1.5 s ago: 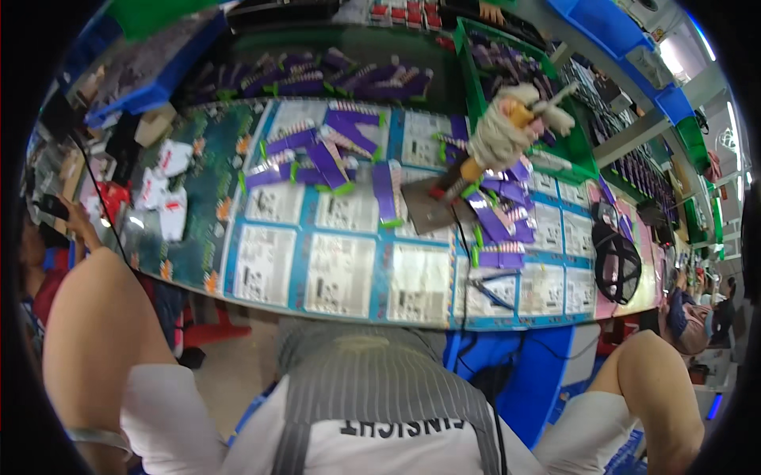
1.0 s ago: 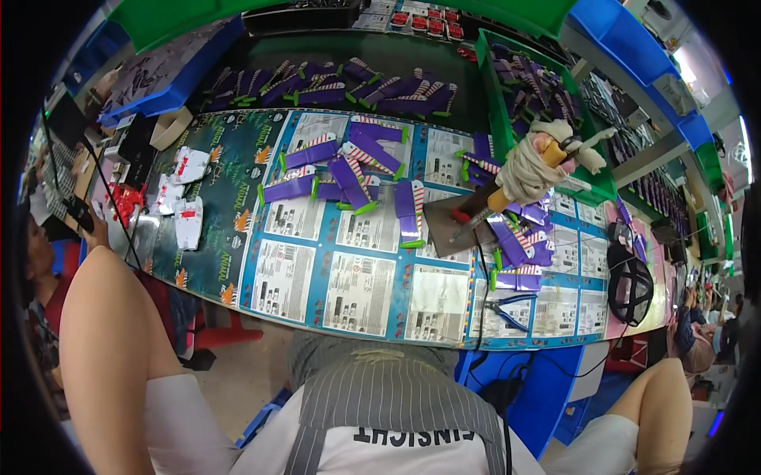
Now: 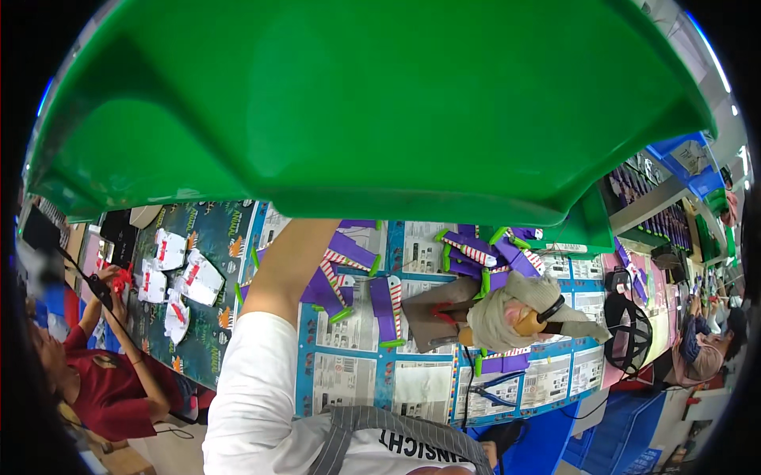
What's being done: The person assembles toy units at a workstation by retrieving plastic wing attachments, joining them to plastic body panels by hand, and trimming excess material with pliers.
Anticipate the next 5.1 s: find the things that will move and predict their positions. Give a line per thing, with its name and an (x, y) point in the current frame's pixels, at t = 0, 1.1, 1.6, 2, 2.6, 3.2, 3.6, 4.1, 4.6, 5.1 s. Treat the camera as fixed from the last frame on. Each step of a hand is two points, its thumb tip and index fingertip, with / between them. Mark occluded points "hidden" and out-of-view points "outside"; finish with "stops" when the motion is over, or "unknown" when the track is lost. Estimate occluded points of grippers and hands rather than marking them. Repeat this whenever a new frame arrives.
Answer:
bunch of purple toy wings: hidden hidden hidden hidden hidden (359, 202) (304, 324) (304, 352) (324, 371) (353, 377)
purple striped toy wing: hidden hidden hidden hidden hidden hidden hidden (352, 344) (383, 387) (388, 378)
left hand: (401, 188)/(395, 141) (414, 176)/(399, 130) (414, 170)/(391, 130) (414, 180)/(419, 136) (395, 153)/(406, 125) (329, 230)/(339, 184) (304, 348)/(271, 320) (312, 376)/(296, 341) (317, 400)/(318, 358) (350, 415)/(296, 380)
right hand: (494, 432)/(494, 426) (487, 424)/(491, 412) (588, 474)/(611, 431) (551, 416)/(537, 400) (487, 394)/(481, 388) (461, 404)/(454, 400) (330, 378)/(349, 322) (340, 355)/(349, 335) (373, 394)/(377, 368) (372, 393)/(375, 370)

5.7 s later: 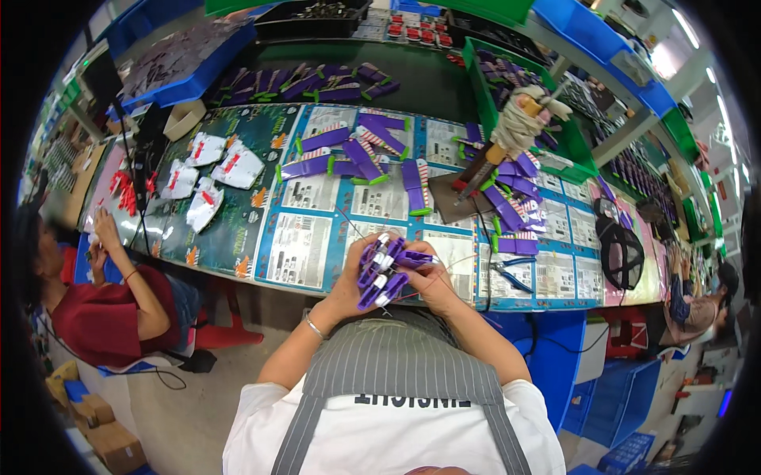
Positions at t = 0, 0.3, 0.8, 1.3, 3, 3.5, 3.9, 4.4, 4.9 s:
bunch of purple toy wings: (380, 271) (394, 267) (544, 210) (526, 190) stops
purple striped toy wing: (414, 258) (440, 268) (557, 239) (548, 233) hidden hidden hidden hidden hidden
empty green plastic bin: (464, 7) (464, 7) (464, 7) outside outside outside outside outside hidden
white body panel with red tab: (239, 165) (239, 165) (239, 165) (239, 165) (239, 165) (258, 176) (309, 235) (374, 228) (400, 249)
white body panel with red tab: (206, 150) (206, 150) (206, 150) (206, 150) (206, 150) (226, 159) (283, 200) (362, 168) (370, 164)
white body panel with red tab: (178, 180) (178, 180) (178, 180) hidden hidden (190, 196) (237, 217) (302, 163) (311, 161)
white body panel with red tab: (203, 205) (203, 205) (203, 205) (203, 205) (203, 205) (233, 229) (271, 281) (320, 249) (317, 233)
blue-handled pliers: (509, 271) (509, 271) (509, 271) (509, 271) (509, 271) (509, 271) (509, 271) (500, 273) (509, 293)
left hand: (400, 292)/(374, 236) (399, 292)/(381, 228) (530, 235)/(553, 181) outside (220, 163)/(197, 150) (245, 190)/(230, 176) (284, 252)/(274, 225) (352, 221)/(351, 187) (391, 292)/(403, 263)
right hand: (398, 272)/(405, 253) (428, 276)/(427, 255) (560, 236)/(560, 225) (550, 233)/(551, 227) (475, 96)/(424, 61) unknown

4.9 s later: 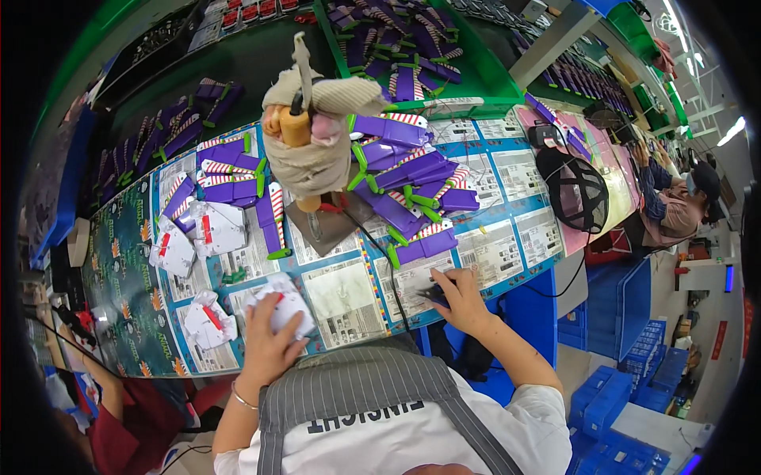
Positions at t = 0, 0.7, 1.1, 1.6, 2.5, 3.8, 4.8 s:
white body panel with red tab: (284, 309) (316, 298) (316, 298) (316, 298) (304, 316) (288, 289) (285, 248)
blue-handled pliers: (434, 294) (457, 297) (363, 342) (403, 315) (369, 306) (351, 290) (348, 245)
purple striped toy wing: (424, 243) (418, 296) (357, 362) (367, 316) (350, 325) (339, 310) (334, 291)
left hand: (302, 342)/(298, 314) (363, 326)/(361, 301) (357, 364)/(364, 347) (310, 334)/(303, 319) (311, 317)/(297, 274) (315, 307)/(307, 283) (307, 270)/(297, 249)
right hand: (436, 302)/(432, 273) (426, 295)/(445, 283) (368, 349)/(348, 331) (389, 324)/(372, 309) (360, 318)/(339, 297) (353, 296)/(344, 268) (360, 252)/(356, 244)

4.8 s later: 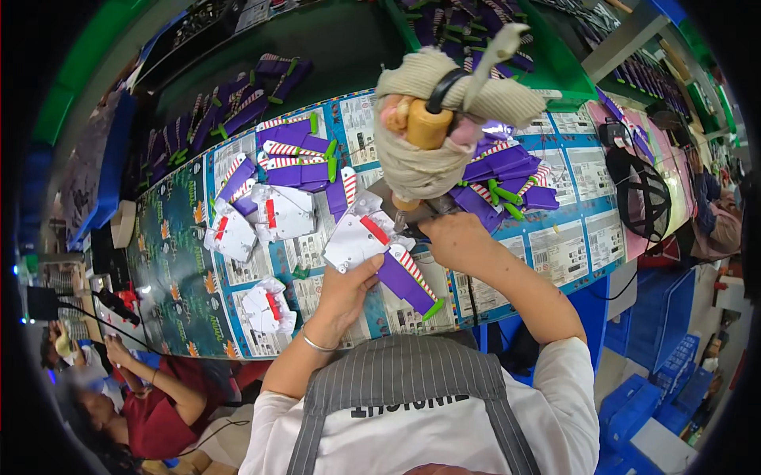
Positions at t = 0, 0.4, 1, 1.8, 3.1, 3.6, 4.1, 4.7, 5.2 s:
white body panel with red tab: (360, 236) (359, 232) (362, 235) (387, 297) (393, 315) (401, 315) (400, 317) (401, 318) (395, 318)
blue-handled pliers: (421, 233) (420, 231) (420, 232) (431, 277) (416, 292) (429, 290) stops
purple striped toy wing: (408, 281) (411, 277) (415, 276) (433, 319) (443, 330) (451, 330) (454, 331) (456, 330) (447, 335)
purple striped toy wing: (297, 172) (297, 172) (297, 172) (297, 172) (343, 344) (356, 317) (365, 318) (365, 314) (336, 295)
left hand: (381, 259)/(369, 236) (381, 254)/(367, 230) (384, 255)/(369, 232) (383, 325)/(376, 274) (326, 353)/(322, 339) (346, 308)/(349, 300) (367, 312)/(365, 297) (367, 307)/(364, 295) (365, 304)/(380, 294)
right hand: (434, 241)/(430, 232) (435, 238)/(431, 232) (435, 240)/(432, 232) (447, 272)/(448, 272) (431, 303)/(411, 280) (436, 299)/(427, 280) (432, 302)/(422, 285) (433, 302)/(422, 282) (438, 300)/(428, 279)

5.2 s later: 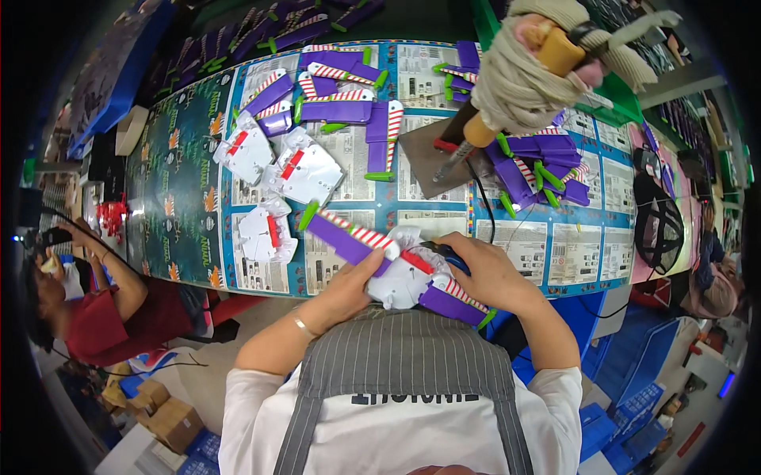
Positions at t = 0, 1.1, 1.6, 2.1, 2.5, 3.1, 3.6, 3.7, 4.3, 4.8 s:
white body panel with red tab: (405, 273) (412, 252) (409, 219) (409, 220) (408, 219) (412, 221) (411, 280) (411, 280) (417, 286) (436, 278)
blue-handled pliers: (447, 253) (444, 218) (449, 194) (449, 194) (450, 194) (451, 195) (435, 247) (439, 247) (446, 259) (493, 258)
purple striped toy wing: (455, 303) (453, 290) (462, 261) (464, 262) (463, 261) (465, 264) (458, 310) (460, 311) (459, 314) (468, 309)
purple striped toy wing: (347, 236) (364, 203) (375, 159) (374, 160) (374, 159) (376, 159) (373, 234) (372, 235) (356, 243) (380, 234)
left hand: (377, 251)/(392, 246) (395, 220)/(402, 214) (393, 176)/(408, 176) (394, 177)/(408, 177) (391, 176)/(407, 176) (395, 178)/(410, 178) (391, 288)/(396, 270) (402, 281)/(405, 263) (409, 275)/(408, 243) (432, 270)/(432, 243)
right hand: (454, 264)/(449, 239) (470, 225)/(463, 216) (467, 219)/(458, 193) (467, 219)/(456, 193) (468, 215)/(456, 191) (470, 218)/(457, 192) (467, 255)/(465, 243) (470, 258)/(465, 250) (475, 267)/(474, 258) (481, 268)/(481, 246)

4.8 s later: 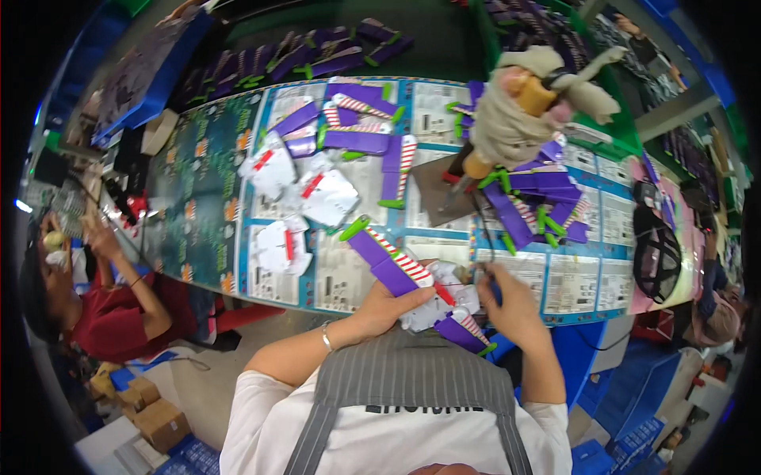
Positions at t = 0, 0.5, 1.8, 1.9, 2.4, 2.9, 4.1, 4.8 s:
white body panel with red tab: (435, 302) (596, 267) (609, 234) stops
white body panel with red tab: (326, 195) (329, 196) (404, 253) (404, 253) (404, 253) (402, 261) (388, 237) (400, 205)
blue-handled pliers: (490, 285) (626, 289) (471, 292) (468, 284) (483, 288) (456, 290) (443, 253) (448, 223)
purple striped toy wing: (464, 332) (594, 311) (610, 278) stops
purple striped toy wing: (385, 258) (610, 227) (618, 197) stops
purple striped toy wing: hidden hidden (447, 322) (442, 309) (456, 278) (454, 285) (432, 284) (429, 269)
left hand: (431, 294)/(433, 269) (338, 234)/(323, 193) (431, 302)/(459, 288) (429, 290)/(445, 269) (380, 281)/(364, 242) (406, 278)/(395, 230) (406, 272)/(402, 250) (406, 241)/(402, 218)
right hand: (479, 294)/(479, 274) (618, 285)/(620, 278) (454, 298)/(455, 280) (449, 296)/(450, 279) (476, 298)/(468, 277) (460, 293)/(450, 274) (454, 265)/(459, 245) (468, 235)/(464, 227)

